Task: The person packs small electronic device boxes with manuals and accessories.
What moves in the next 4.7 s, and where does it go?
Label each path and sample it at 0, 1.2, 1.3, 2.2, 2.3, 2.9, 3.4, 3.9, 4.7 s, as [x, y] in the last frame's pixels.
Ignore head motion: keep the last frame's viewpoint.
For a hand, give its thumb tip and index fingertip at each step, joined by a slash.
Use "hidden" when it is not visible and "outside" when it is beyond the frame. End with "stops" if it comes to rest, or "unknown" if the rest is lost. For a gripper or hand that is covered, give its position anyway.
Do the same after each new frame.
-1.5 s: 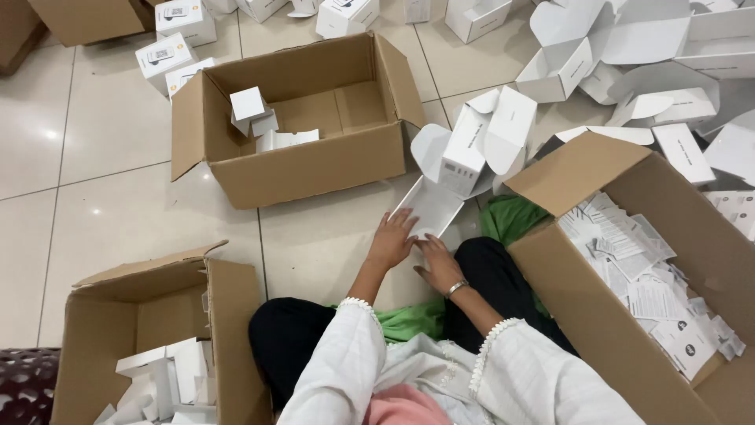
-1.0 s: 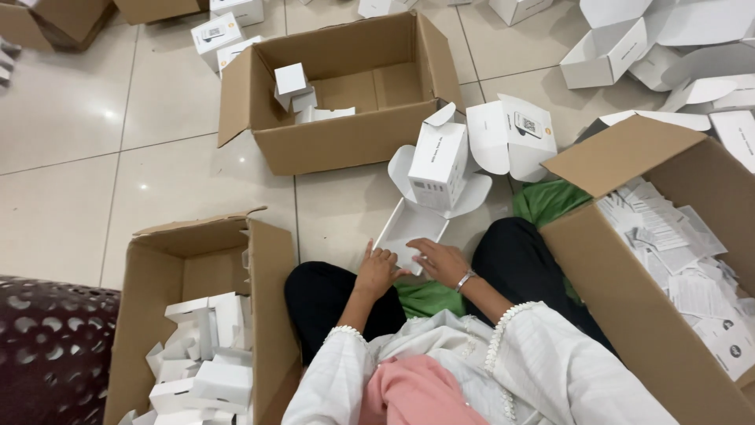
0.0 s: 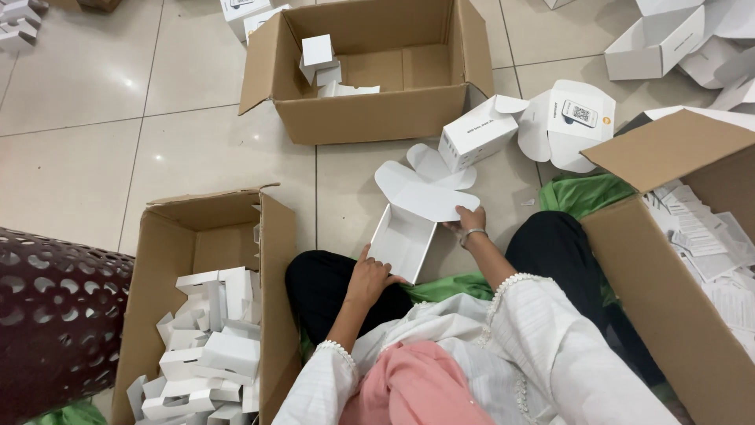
white device box with hinged QR-code lid: [407, 230] [368, 188] stops
bunch of white paper manuals and QR cards: hidden hidden hidden hidden hidden [647, 240] [638, 224] [637, 228] [636, 238]
left hand: [404, 279]/[381, 277] [448, 226]/[430, 220] [505, 202]/[487, 199] [605, 258]/[598, 243] [617, 259]/[608, 243] [631, 232]/[627, 228] [619, 219]/[618, 216] [620, 221]/[619, 221] [623, 227]/[620, 229]
right hand: [455, 204]/[467, 203] [505, 199]/[509, 180] [566, 190]/[573, 172] [632, 294]/[712, 288] [629, 294]/[702, 279] [729, 251]/[709, 242] [661, 279]/[706, 290] [669, 270]/[701, 257] [716, 259]/[727, 237]

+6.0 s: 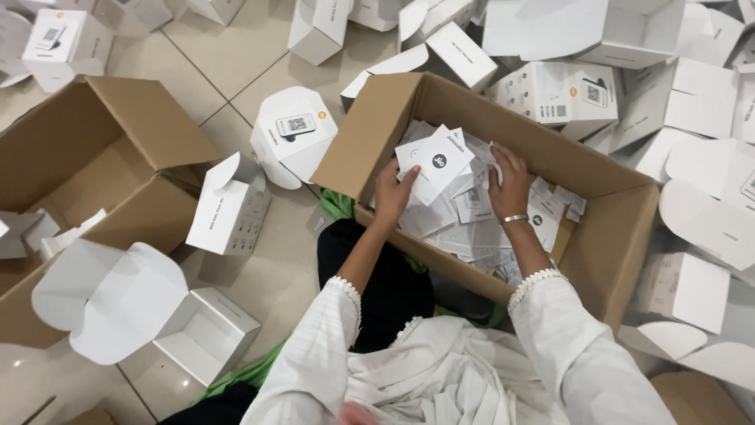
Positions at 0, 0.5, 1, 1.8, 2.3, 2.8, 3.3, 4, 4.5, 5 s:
bunch of white paper manuals and QR cards: [434, 163] [256, 267] [225, 330] [223, 320] [213, 316] [199, 334] [189, 369] stops
small folded white cardboard insert: hidden hidden hidden hidden hidden hidden outside outside [227, 328] [207, 332]
left hand: [417, 168]/[413, 161] [253, 279]/[257, 272] [217, 355]/[234, 335] [216, 333]/[225, 324] [217, 325]/[213, 317] [197, 336]/[179, 332] outside outside [210, 381]/[205, 365] [186, 378]/[192, 360]
right hand: [491, 169]/[493, 149] [287, 271]/[282, 258] [235, 314]/[249, 278] [239, 302]/[237, 284] [231, 306]/[221, 284] [222, 327]/[203, 301] outside [111, 420]/outside [235, 318]/[244, 273] [224, 363]/[198, 361]

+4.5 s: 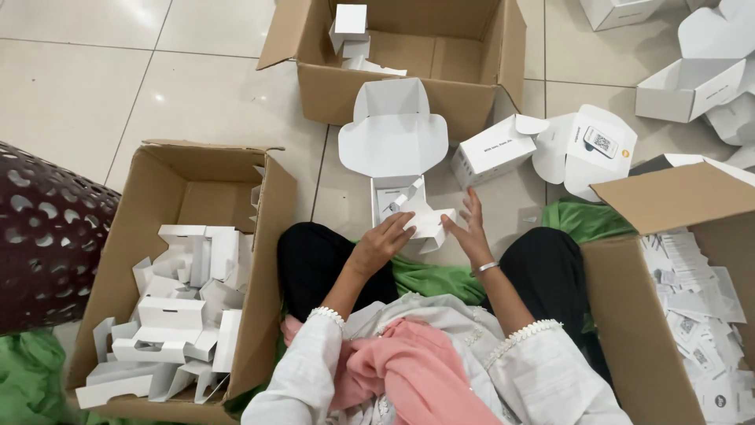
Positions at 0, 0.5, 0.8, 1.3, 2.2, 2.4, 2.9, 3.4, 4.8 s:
white device box with hinged QR-code lid: [396, 175] [396, 175] [404, 190] [416, 191] [404, 192] stops
white device box with barcode and loose flap: [494, 151] [494, 151] [494, 151] [494, 151] [494, 151] [494, 151] [514, 154] [523, 147] [523, 147]
small folded white cardboard insert: [422, 217] [402, 206] [410, 205] [421, 209] [414, 211] [413, 210] stops
white cardboard insert with round hole: [374, 66] [374, 66] [374, 66] [374, 66] [374, 66] [374, 66] [374, 66] [370, 74] [423, 156]
left hand: [400, 239]/[411, 226] [377, 220]/[393, 214] [381, 212]/[392, 192] [392, 224]/[402, 202] [397, 212]/[397, 202] [427, 199]/[430, 183] [487, 173]/[478, 168] [398, 79]/[395, 70] [401, 123]/[392, 141]
right hand: [448, 217]/[471, 194] [415, 238]/[404, 219] [412, 233]/[398, 215] [419, 234]/[404, 224] [422, 233]/[414, 216] [441, 225]/[437, 209] [494, 204]/[502, 182] [431, 121]/[435, 99] [490, 78]/[454, 80]

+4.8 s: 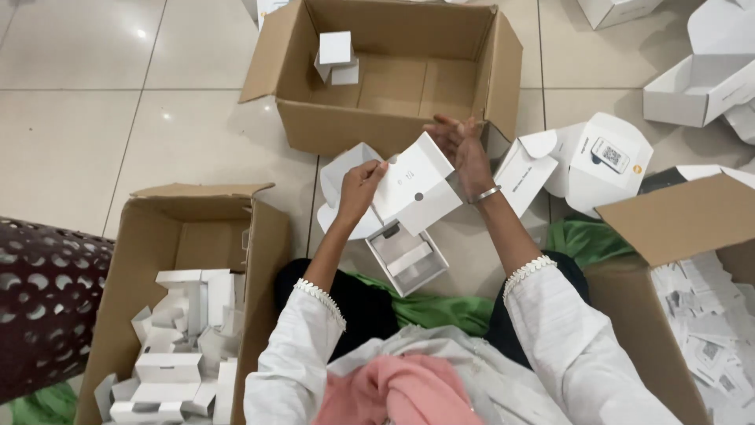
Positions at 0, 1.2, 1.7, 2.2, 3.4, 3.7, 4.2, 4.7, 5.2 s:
white device box with hinged QR-code lid: [395, 242] [395, 242] [395, 242] [410, 238] [395, 240] [416, 227] [433, 224] stops
white cardboard insert with round hole: [415, 185] [409, 253] [413, 262] [412, 277] [405, 266] [414, 248] [431, 237] [441, 233] [436, 246]
left hand: [385, 164]/[377, 182] [384, 220]/[381, 230] [392, 222]/[393, 228] [397, 225]/[399, 232] [365, 244]/[367, 239] [386, 207]/[378, 202] [372, 168]/[347, 161] [418, 202]/[425, 194] [414, 220]/[423, 207]
right hand: [477, 117]/[440, 115] [421, 212]/[411, 218] [434, 229]/[420, 233] [442, 248]/[448, 227] [439, 258]/[429, 243] [450, 250]/[451, 226] [463, 227]/[452, 212] [464, 200]/[451, 192] [454, 208]/[440, 200]

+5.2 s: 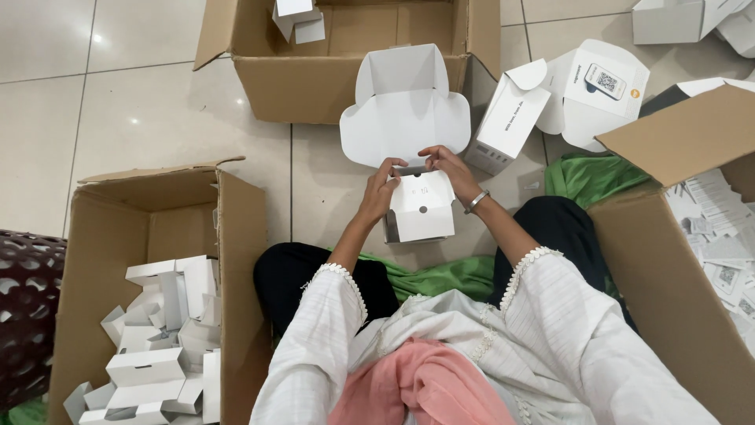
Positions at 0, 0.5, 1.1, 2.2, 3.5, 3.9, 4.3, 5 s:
white device box with hinged QR-code lid: [413, 177] [413, 177] [413, 177] [411, 181] [412, 184] [404, 198] [406, 197] [412, 219]
white cardboard insert with round hole: [422, 205] [416, 211] [415, 215] [410, 217] [413, 201] [404, 214] [407, 217] hidden
left hand: [395, 180]/[403, 166] [391, 183]/[402, 171] [389, 190]/[405, 176] [383, 195]/[381, 181] [384, 205]/[378, 196] [311, 166]/[348, 156] [345, 184]/[350, 160] [366, 188]/[375, 173]
right hand: [435, 162]/[420, 156] [428, 167]/[415, 162] [426, 181]/[411, 168] [412, 225]/[404, 193] [421, 223]/[444, 174] [417, 232]/[429, 190] [443, 202]/[462, 180] [461, 183]/[445, 182]

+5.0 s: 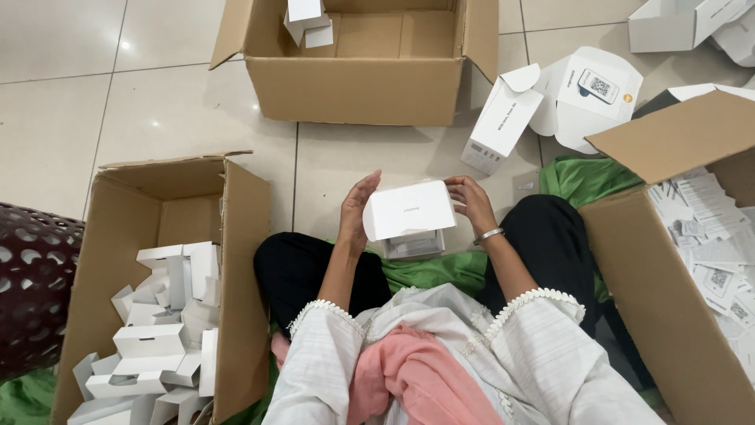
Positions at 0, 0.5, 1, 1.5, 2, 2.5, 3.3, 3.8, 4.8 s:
white device box with hinged QR-code lid: [410, 218] [411, 219] [411, 220] [417, 237] [418, 217] [405, 216] outside hidden hidden
left hand: [367, 187]/[377, 173] [374, 192]/[375, 176] [384, 200]/[384, 183] [389, 211]/[374, 193] [392, 191]/[381, 180] [399, 200]/[379, 187] [333, 132]/[323, 124] [322, 149]/[311, 134] [220, 270]/[198, 265]
right hand: [460, 186]/[445, 184] [458, 186]/[444, 183] [456, 184]/[442, 184] [439, 198]/[442, 189] [440, 191]/[447, 188] [420, 207]/[434, 175] outside [325, 100]/[322, 101] [214, 288]/[228, 282]

